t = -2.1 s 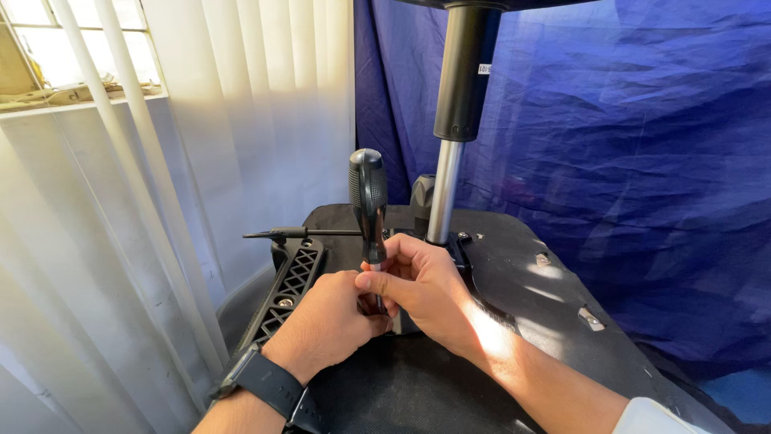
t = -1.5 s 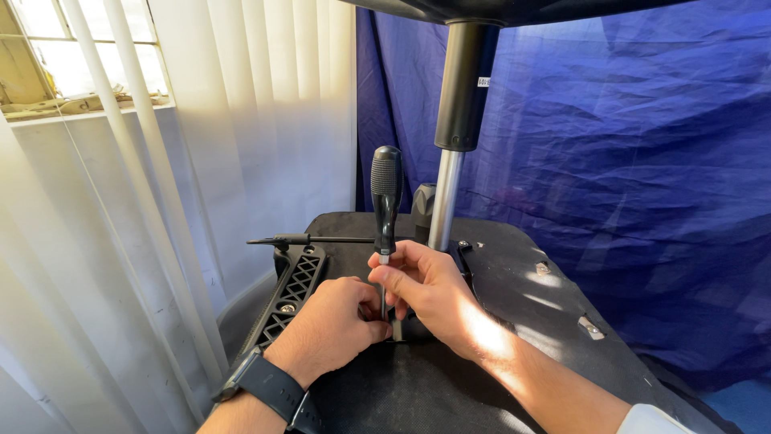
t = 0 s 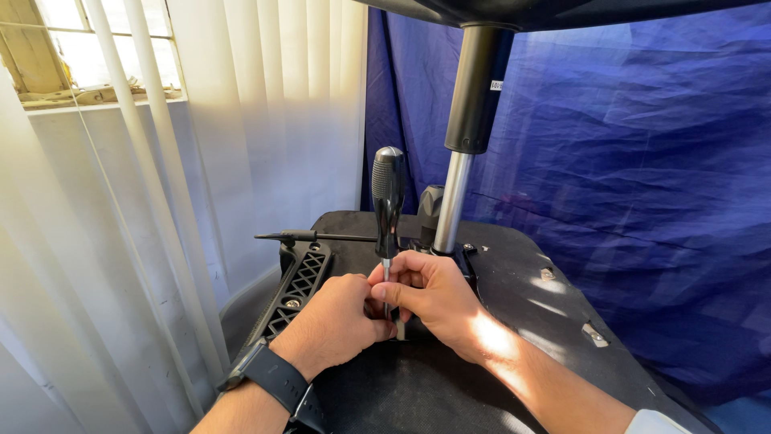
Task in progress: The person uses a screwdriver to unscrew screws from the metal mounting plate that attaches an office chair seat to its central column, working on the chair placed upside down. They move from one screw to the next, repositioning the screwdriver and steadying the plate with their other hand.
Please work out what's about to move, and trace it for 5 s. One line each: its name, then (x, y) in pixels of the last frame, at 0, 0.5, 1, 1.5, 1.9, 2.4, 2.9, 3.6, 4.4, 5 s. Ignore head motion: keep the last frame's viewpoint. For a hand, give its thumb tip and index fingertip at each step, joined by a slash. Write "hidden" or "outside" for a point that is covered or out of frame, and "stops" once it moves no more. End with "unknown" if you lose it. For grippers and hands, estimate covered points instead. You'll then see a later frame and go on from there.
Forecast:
right hand: (375, 288)/(372, 284) (374, 283)/(373, 280) (380, 277)/(377, 276) (381, 276)/(376, 268) (376, 278)/(376, 276) (377, 278)/(377, 273) (377, 278)/(371, 275) (378, 277)/(373, 278) (382, 273)/(371, 273) (382, 278)/(384, 271)

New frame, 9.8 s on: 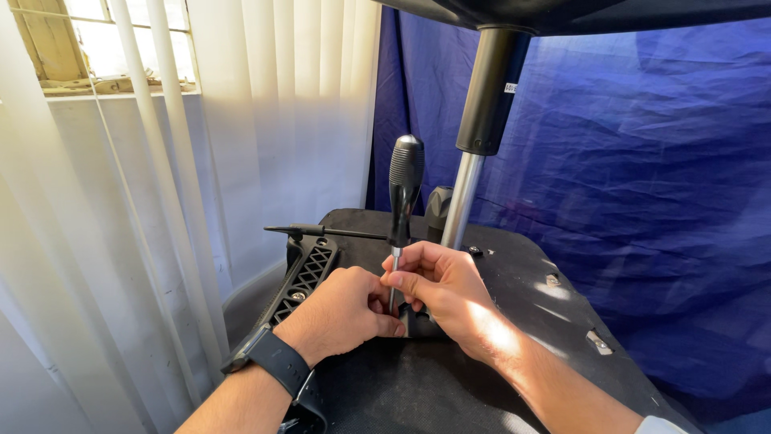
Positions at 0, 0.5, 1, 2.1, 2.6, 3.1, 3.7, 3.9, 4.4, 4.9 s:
black-handled screwdriver: (400, 219) (398, 222) (408, 221) (433, 220) (471, 205) (470, 208) (455, 211) (452, 217) stops
left hand: (404, 333)/(392, 328) (403, 336)/(391, 330) (401, 339)/(387, 333) (401, 336)/(384, 325) (403, 338)/(380, 327) (388, 318)/(374, 305) (378, 309)/(367, 298) (371, 303)/(368, 300) (362, 301)/(365, 300) (364, 301)/(365, 298)
right hand: (390, 274)/(386, 270) (388, 275)/(389, 267) (390, 271)/(383, 271) (408, 250)/(382, 249) (450, 220)/(419, 224) (447, 223)/(418, 234) (428, 232)/(406, 245) (421, 238)/(403, 254) (419, 240)/(398, 250) (418, 237)/(399, 248)

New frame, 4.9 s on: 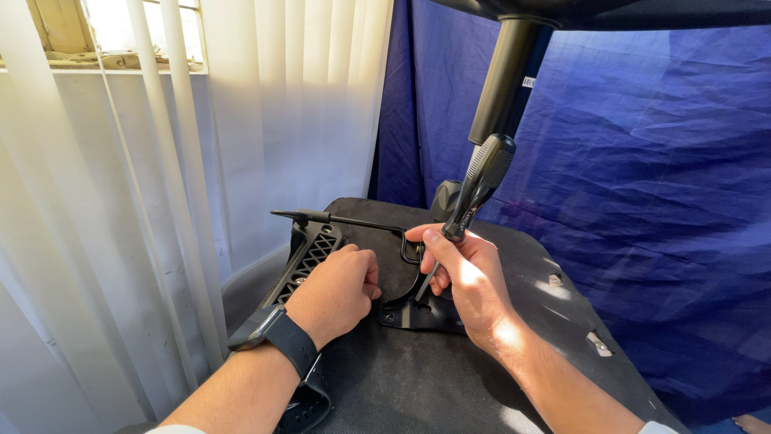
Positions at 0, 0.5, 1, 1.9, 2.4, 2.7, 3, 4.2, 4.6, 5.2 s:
black-handled screwdriver: (461, 215) (475, 222) (464, 226) (466, 225) (478, 215) (480, 214) (497, 220) (556, 248) (545, 246) (548, 251)
left hand: (368, 292)/(370, 289) (371, 290)/(373, 287) (362, 297)/(368, 297) (375, 293)/(374, 286) (416, 282)/(422, 286) (455, 330)/(457, 321) (457, 336)/(461, 320) (524, 348)/(517, 347) stops
right hand: (429, 231)/(408, 240) (451, 218)/(444, 216) (445, 220)/(434, 222) (466, 217)/(437, 232) (466, 211)/(448, 224) (465, 210)/(461, 228) (483, 215)/(476, 226) (548, 241)/(533, 259) (540, 246)/(519, 240) (562, 247)/(537, 243)

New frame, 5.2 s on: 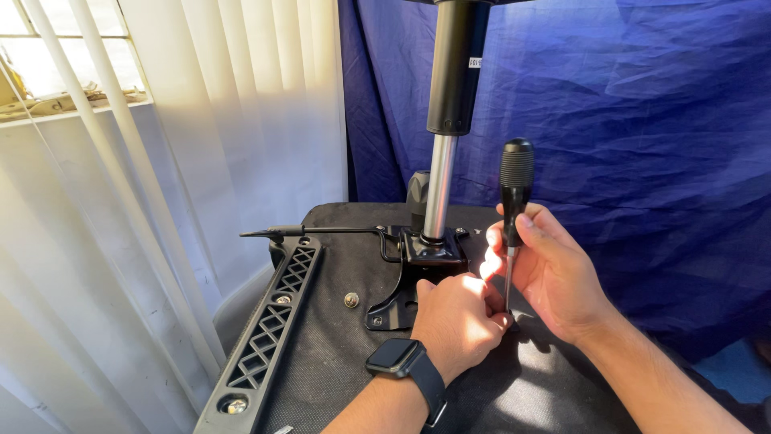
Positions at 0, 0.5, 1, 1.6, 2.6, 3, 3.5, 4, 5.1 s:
right hand: (525, 216)/(501, 216) (541, 205)/(502, 207) (543, 200)/(497, 204) (547, 197)/(501, 214) (535, 206)/(494, 209) (536, 209)/(492, 216) (540, 201)/(490, 220) (538, 201)/(503, 227) (527, 209)/(490, 219)

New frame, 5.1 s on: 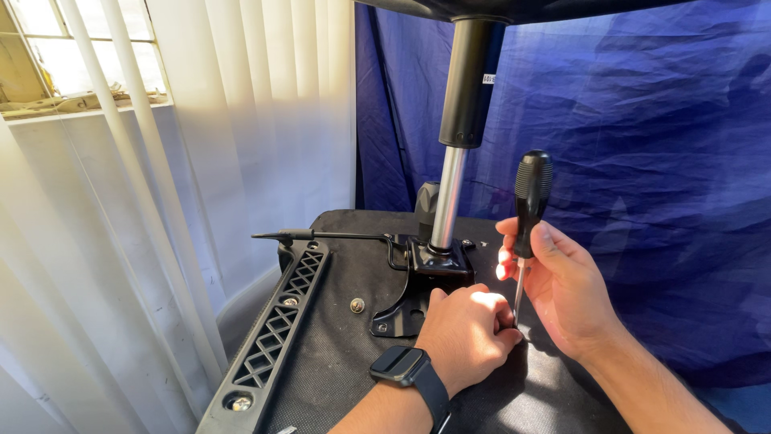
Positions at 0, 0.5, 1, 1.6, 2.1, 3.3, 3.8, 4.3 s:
right hand: (538, 223)/(501, 231) (539, 222)/(501, 230) (540, 221)/(505, 228) (548, 222)/(507, 225) (551, 217)/(506, 224) (534, 226)/(520, 234) stops

